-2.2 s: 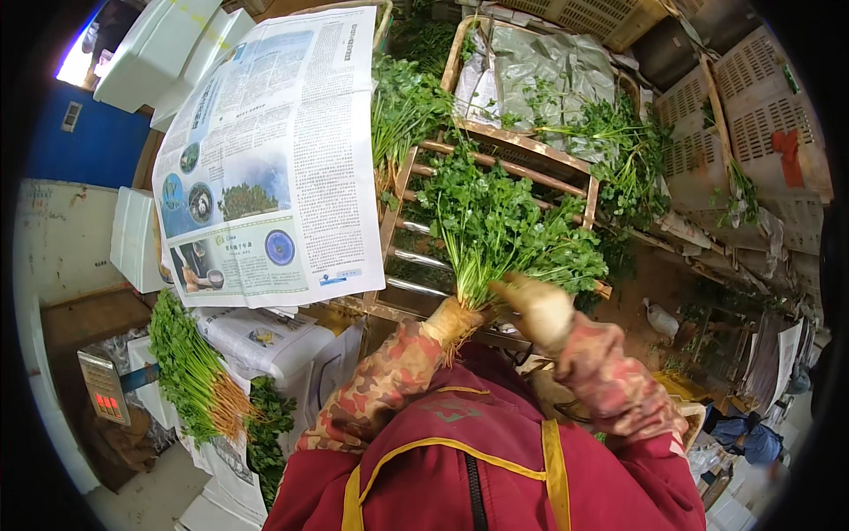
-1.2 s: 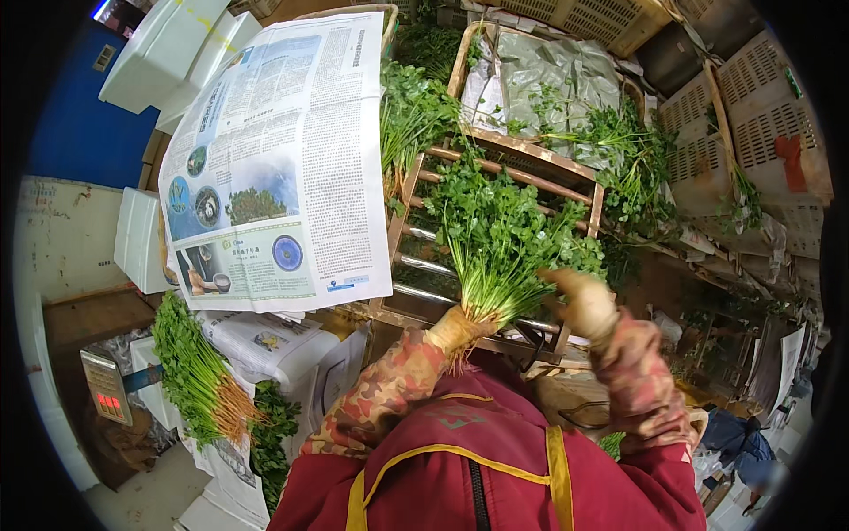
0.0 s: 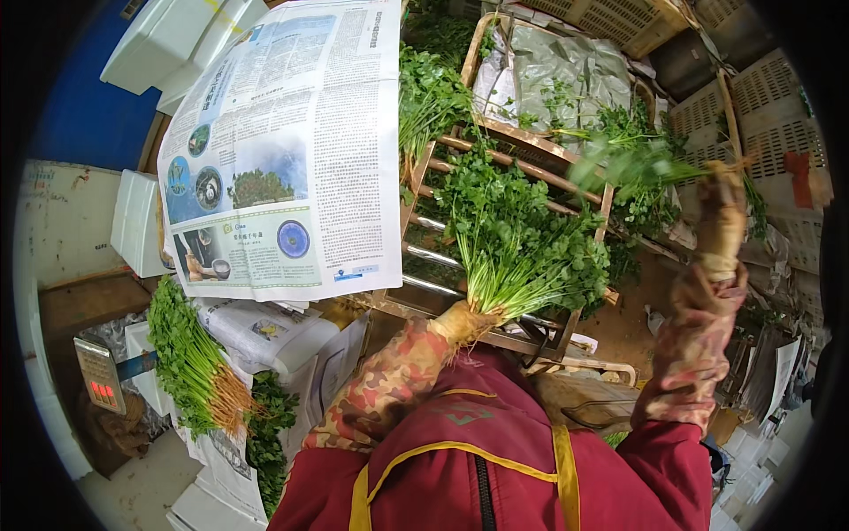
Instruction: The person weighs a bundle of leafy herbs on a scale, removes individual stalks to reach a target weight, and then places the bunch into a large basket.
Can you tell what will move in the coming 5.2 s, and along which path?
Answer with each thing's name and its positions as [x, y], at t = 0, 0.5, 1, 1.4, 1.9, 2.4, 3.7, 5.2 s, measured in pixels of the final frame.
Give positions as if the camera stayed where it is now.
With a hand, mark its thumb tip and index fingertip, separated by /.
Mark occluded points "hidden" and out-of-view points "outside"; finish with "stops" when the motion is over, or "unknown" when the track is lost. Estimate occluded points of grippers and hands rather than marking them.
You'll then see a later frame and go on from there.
bunch of cilantro with roots: [509, 255] [510, 249] [507, 244] [517, 236] [556, 265] [498, 278] [508, 291] [136, 443]
left hand: [504, 321]/[503, 313] [505, 321]/[501, 312] [482, 302]/[494, 299] [492, 325]/[503, 311] [564, 272]/[552, 191] [479, 242]/[470, 227] [493, 248]/[486, 228] [195, 452]/[189, 426]
right hand: [718, 180]/[718, 172] [498, 287]/[512, 281] [509, 311]/[508, 274] [493, 318]/[473, 282] [589, 238]/[582, 204] [534, 221]/[525, 221] [503, 235]/[503, 225] [95, 410]/[95, 402]

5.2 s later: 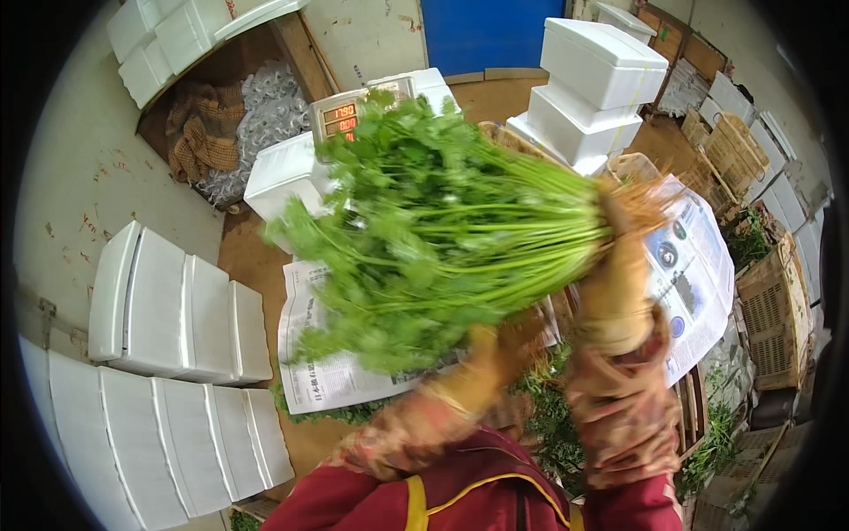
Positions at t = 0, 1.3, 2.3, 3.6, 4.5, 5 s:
bunch of cilantro with roots: [471, 232] [409, 272] hidden hidden hidden hidden
left hand: [472, 323]/[500, 305] [369, 285]/[358, 280] [561, 370]/[576, 353] outside outside outside
right hand: [607, 201]/[584, 189] [466, 345]/[474, 341] [571, 527]/[586, 517] outside outside outside

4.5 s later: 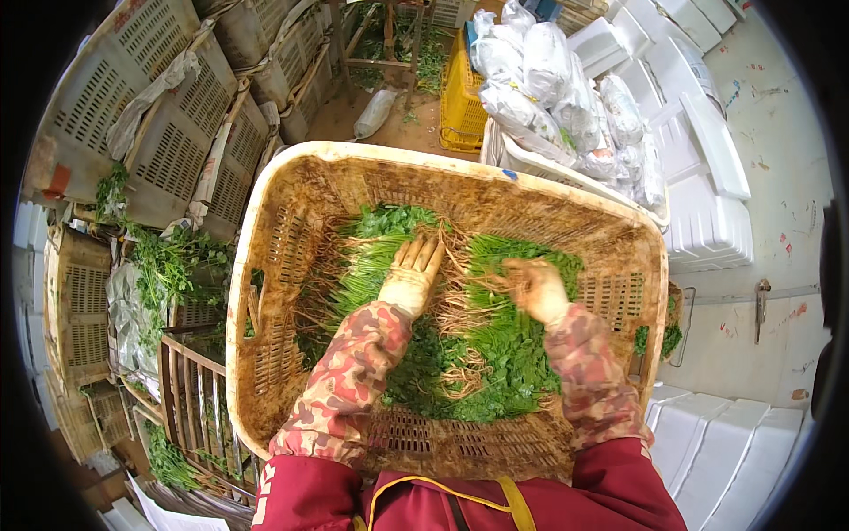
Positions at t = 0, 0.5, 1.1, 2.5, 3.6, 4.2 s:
bunch of cilantro with roots: [515, 319] [511, 289] [516, 285] [572, 309] [229, 436] [229, 442]
left hand: [435, 275]/[441, 242] [431, 277]/[438, 245] [430, 277]/[440, 244] [516, 486]/[533, 461] [266, 450]/[274, 434] [257, 454]/[266, 432]
right hand: [509, 287]/[509, 263] [494, 331]/[495, 302] [499, 320]/[486, 291] [677, 195]/[666, 173] [262, 460]/[255, 454] [254, 422]/[253, 403]

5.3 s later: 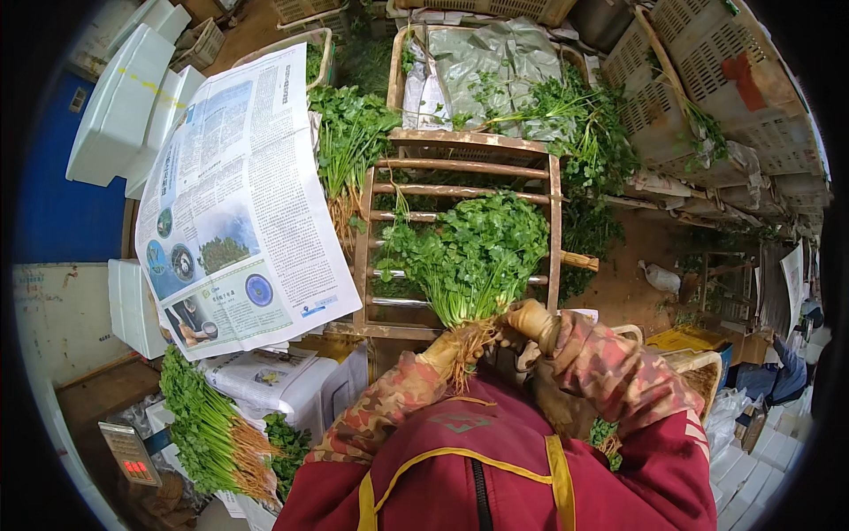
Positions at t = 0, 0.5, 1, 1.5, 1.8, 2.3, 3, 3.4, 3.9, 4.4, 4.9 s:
left hand: [474, 328]/[487, 326] [484, 334]/[492, 331] [486, 332]/[498, 330] [482, 333]/[485, 337] [495, 330]/[495, 338] [485, 335]/[491, 325] [488, 327]/[486, 335] [481, 335]/[481, 346] [473, 324]/[478, 339] [480, 323]/[482, 336] [482, 331]/[481, 341]
right hand: [496, 315]/[497, 329] [503, 316]/[506, 324] [483, 347]/[491, 341] [475, 312]/[488, 303] [495, 313]/[504, 313] [463, 330]/[461, 325] [687, 122]/[679, 117] [495, 310]/[478, 301] [496, 315]/[482, 304] [678, 142]/[680, 137] [498, 307]/[495, 301]

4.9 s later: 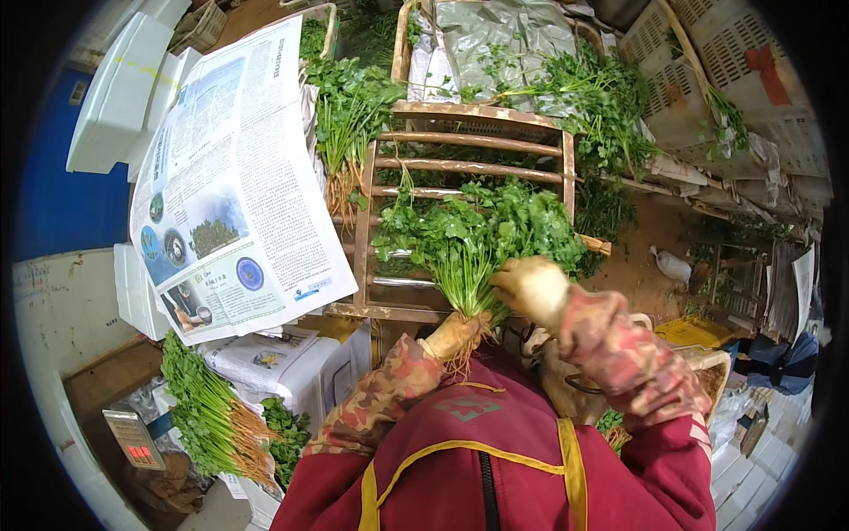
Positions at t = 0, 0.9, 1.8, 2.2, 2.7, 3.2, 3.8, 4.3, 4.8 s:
bunch of cilantro with roots: [475, 252] [482, 253] [502, 224] [502, 217] [485, 222] [485, 223] [481, 223] [473, 226] [483, 225]
small bunch of cilantro: hidden hidden hidden hidden hidden hidden [531, 231] [557, 236] [639, 141]
left hand: [489, 315]/[487, 325] [495, 326]/[503, 320] [478, 291]/[479, 287] [495, 292]/[501, 307] [493, 290]/[497, 300] [497, 287]/[501, 299] [499, 294]/[505, 293] [497, 291]/[504, 294] [496, 299]/[497, 304]
right hand: [506, 291]/[503, 285] [514, 307]/[515, 301] [496, 280]/[481, 279] [503, 284]/[500, 282] [504, 278]/[519, 284] [499, 277]/[510, 284] [510, 273]/[504, 273] [546, 254]/[538, 258] [613, 143]/[599, 146]

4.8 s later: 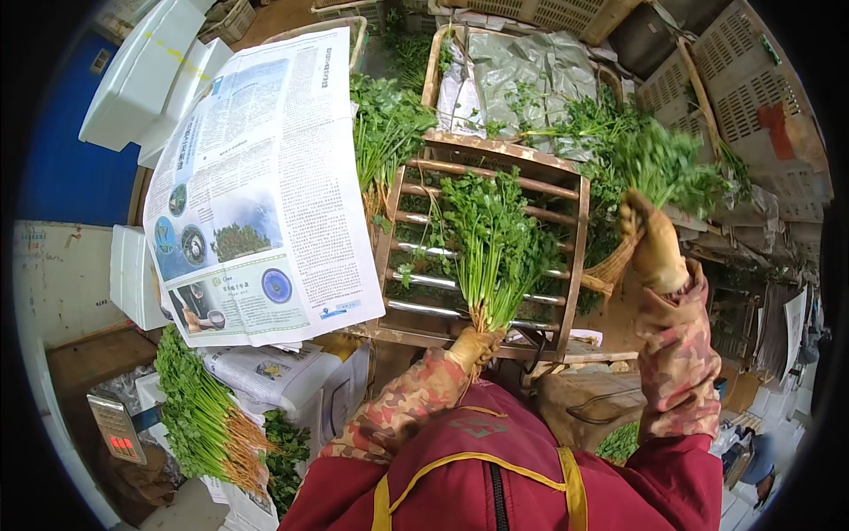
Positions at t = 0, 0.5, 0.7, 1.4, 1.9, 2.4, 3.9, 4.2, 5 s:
bunch of cilantro with roots: [494, 259] [507, 204] [478, 273] [495, 255] [514, 261] [508, 268] [519, 264] stops
small bunch of cilantro: [650, 192] [400, 149] [402, 155] stops
single cilantro stalk: hidden hidden hidden hidden hidden hidden [617, 205] [716, 153] hidden
left hand: [500, 331]/[501, 335] [495, 336]/[502, 332] [489, 328]/[498, 322] [503, 328]/[501, 328] [522, 343]/[519, 331] [525, 332]/[521, 340] [514, 333]/[500, 341] [514, 337]/[504, 341] [516, 337]/[516, 336]
right hand: [627, 193]/[614, 195] [404, 189]/[418, 160] [445, 194]/[447, 172] [503, 286]/[524, 278] [522, 285]/[543, 268] [516, 295]/[532, 284] [655, 208]/[638, 204] [726, 197]/[717, 191] [619, 175]/[608, 186]

